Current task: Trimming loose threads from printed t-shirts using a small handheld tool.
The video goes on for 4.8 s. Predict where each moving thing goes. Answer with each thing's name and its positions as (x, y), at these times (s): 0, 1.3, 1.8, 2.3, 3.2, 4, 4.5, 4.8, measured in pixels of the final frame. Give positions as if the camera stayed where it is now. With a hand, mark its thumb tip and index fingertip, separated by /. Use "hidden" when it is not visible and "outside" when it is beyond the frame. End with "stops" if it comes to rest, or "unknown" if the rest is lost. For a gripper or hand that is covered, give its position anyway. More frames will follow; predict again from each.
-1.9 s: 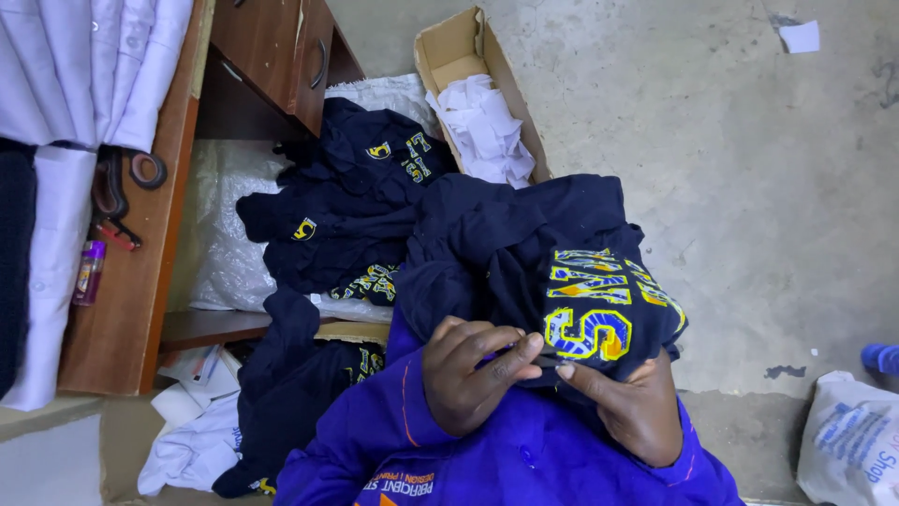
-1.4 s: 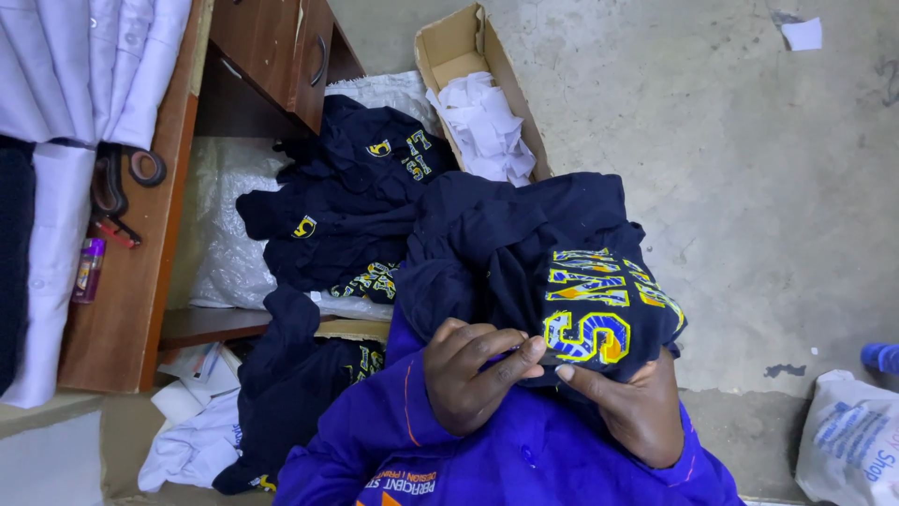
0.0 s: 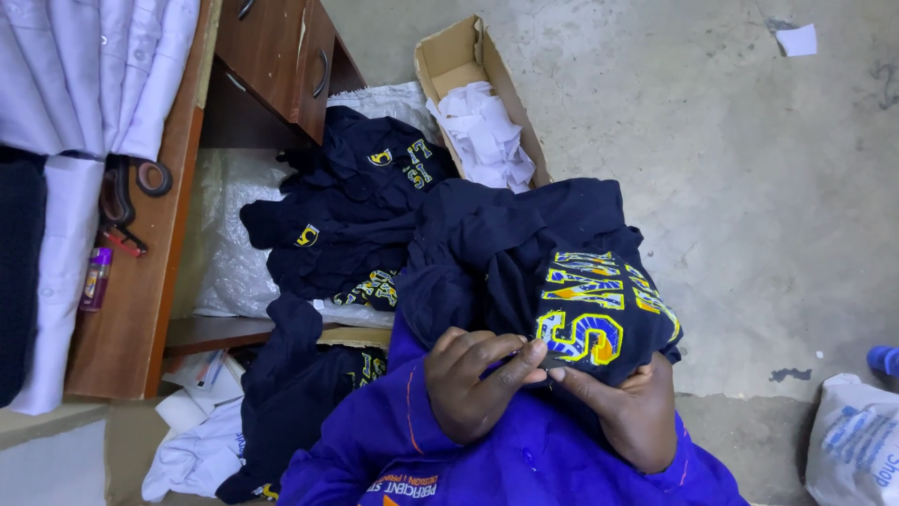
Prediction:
navy t-shirt with yellow and blue lettering: (538, 271) (532, 275) (518, 271) (513, 247) (538, 256) (543, 260) (536, 256) (535, 255)
purple thread snips: (520, 365) (513, 355) (498, 420) (506, 353) (539, 330) (543, 380) (538, 359) (536, 357)
left hand: (547, 368)/(542, 350) (531, 363)/(532, 343) (529, 447)/(536, 450) (515, 381)/(560, 372) (558, 353)/(570, 329) (560, 394)/(561, 348) (552, 367)/(547, 326) (547, 368)/(544, 329)
right hand: (552, 373)/(563, 343) (556, 378)/(558, 329) (537, 363)/(537, 316) (550, 363)/(540, 302) (593, 333)/(589, 370) (628, 336)/(612, 362) (586, 342)/(575, 330) (563, 355)/(566, 339)

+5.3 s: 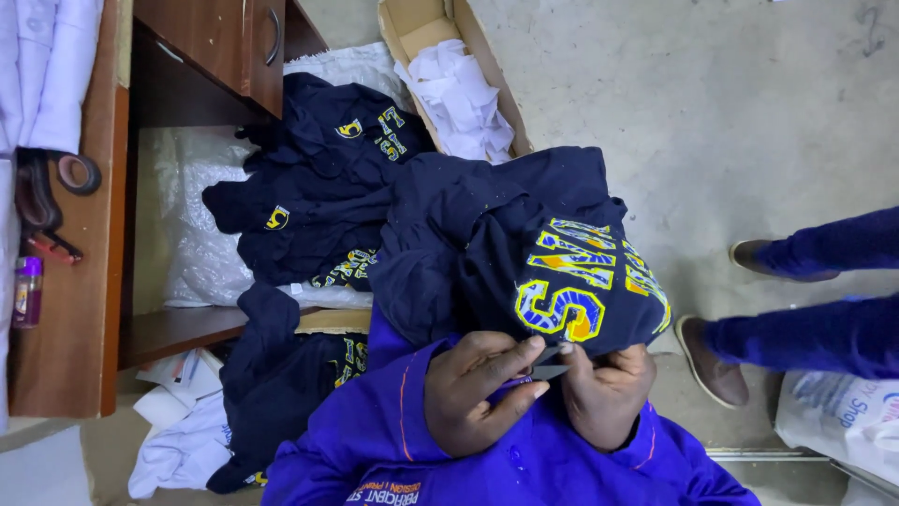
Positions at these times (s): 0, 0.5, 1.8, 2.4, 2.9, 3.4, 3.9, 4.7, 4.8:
purple thread snips: (525, 377) (500, 356) (522, 381) (523, 381) (525, 378) (528, 383) (530, 373) (523, 388) (523, 388)
left hand: (539, 384)/(533, 345) (519, 370)/(524, 330) (541, 387)/(535, 347) (536, 386)/(533, 348) (538, 388)/(535, 344) (542, 389)/(538, 352) (536, 382)/(534, 360) (539, 394)/(532, 357) (539, 395)/(532, 357)
right hand: (568, 339)/(583, 337) (529, 357)/(519, 305) (554, 334)/(572, 327) (552, 330)/(566, 325) (554, 331)/(566, 326) (559, 338)/(564, 332) (549, 333)/(564, 325) stops

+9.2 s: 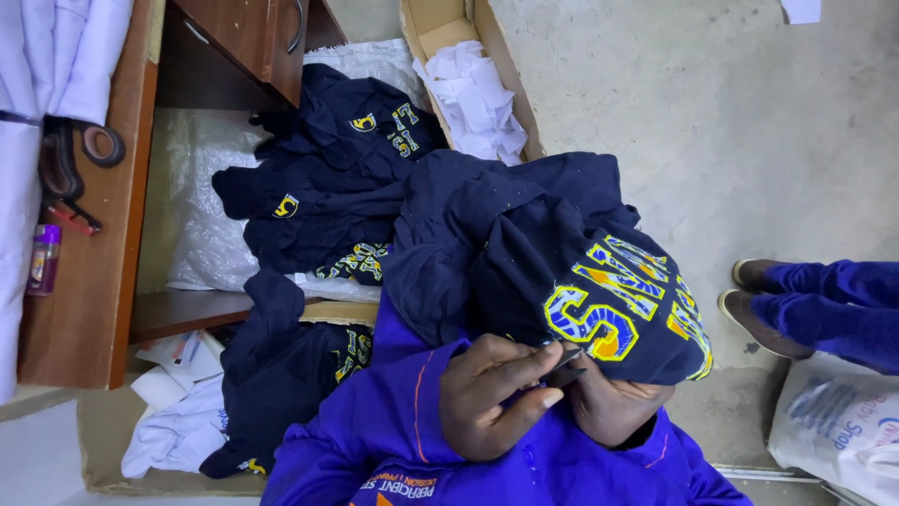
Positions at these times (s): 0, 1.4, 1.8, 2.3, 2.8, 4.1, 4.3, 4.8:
purple thread snips: (542, 381) (561, 396) (560, 393) (556, 395) stops
left hand: (554, 390)/(549, 352) (569, 408)/(589, 367) (571, 406)/(589, 366) (570, 405)/(586, 368) (571, 405)/(586, 368) (576, 410)/(585, 374) stops
right hand: (572, 334)/(603, 315) (631, 356)/(613, 302) (630, 354)/(612, 301) (627, 353)/(607, 306) (632, 356)/(625, 299) (632, 362)/(623, 302) (634, 362)/(634, 296) (630, 364)/(625, 303)

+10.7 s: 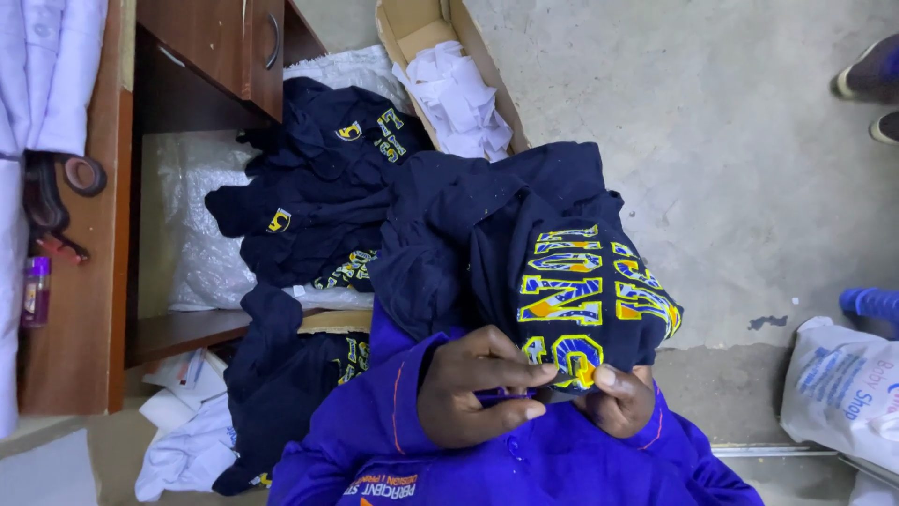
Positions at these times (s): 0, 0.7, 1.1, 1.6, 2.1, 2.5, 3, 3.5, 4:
right hand: (601, 368)/(605, 281) (603, 365)/(607, 280) (603, 368)/(611, 277) (606, 363)/(606, 288) (601, 367)/(606, 279) (605, 367)/(611, 278) (603, 367)/(608, 278) (601, 367)/(585, 304) (603, 368)/(610, 291)

